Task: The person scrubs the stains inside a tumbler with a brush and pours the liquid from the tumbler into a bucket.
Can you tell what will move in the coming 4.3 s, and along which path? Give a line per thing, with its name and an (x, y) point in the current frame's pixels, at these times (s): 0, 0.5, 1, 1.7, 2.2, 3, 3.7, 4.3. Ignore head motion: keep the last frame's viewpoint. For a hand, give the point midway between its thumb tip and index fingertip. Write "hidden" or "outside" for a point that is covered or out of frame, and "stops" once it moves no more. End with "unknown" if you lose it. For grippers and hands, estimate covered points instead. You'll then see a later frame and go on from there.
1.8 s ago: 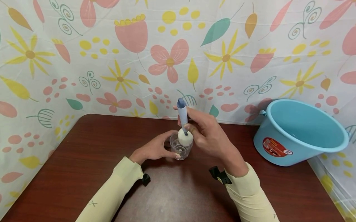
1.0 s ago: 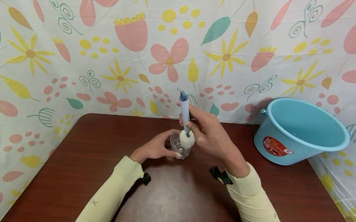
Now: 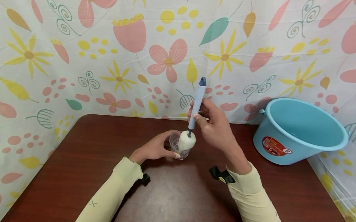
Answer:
blue-handled sponge brush: (194, 115) (196, 114) (197, 114) (196, 114) (197, 114) (189, 115) stops
right hand: (198, 110) (201, 110) (203, 107) (203, 108) (202, 108) (194, 113) stops

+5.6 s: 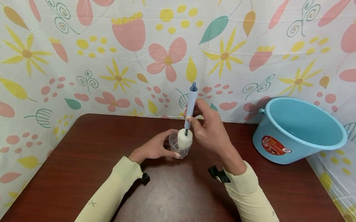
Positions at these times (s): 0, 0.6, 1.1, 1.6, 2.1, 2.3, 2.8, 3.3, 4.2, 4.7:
blue-handled sponge brush: (189, 115) (188, 116) (184, 119) (183, 122) (181, 123) (181, 123) (181, 123) (180, 123) (184, 123) (186, 120)
right hand: (193, 113) (191, 114) (188, 117) (186, 122) (185, 125) (185, 125) (185, 125) (185, 126) (187, 126) (189, 123)

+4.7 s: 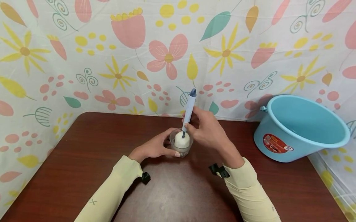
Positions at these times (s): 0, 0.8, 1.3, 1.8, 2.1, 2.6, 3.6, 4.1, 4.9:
blue-handled sponge brush: (187, 118) (190, 112) (191, 112) (190, 112) (190, 113) (190, 115) (189, 117) (191, 115) (192, 114)
right hand: (190, 122) (193, 113) (193, 112) (192, 113) (192, 115) (192, 117) (192, 120) (194, 117) (194, 116)

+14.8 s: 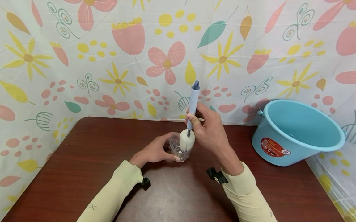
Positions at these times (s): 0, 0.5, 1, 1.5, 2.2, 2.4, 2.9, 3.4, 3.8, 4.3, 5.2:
blue-handled sponge brush: (191, 116) (189, 118) (187, 123) (185, 126) (183, 129) (183, 129) (184, 125) (191, 118) (193, 117) (192, 116) (193, 120)
right hand: (192, 114) (190, 116) (188, 119) (186, 127) (185, 131) (185, 130) (187, 126) (192, 117) (194, 114) (194, 114) (194, 117)

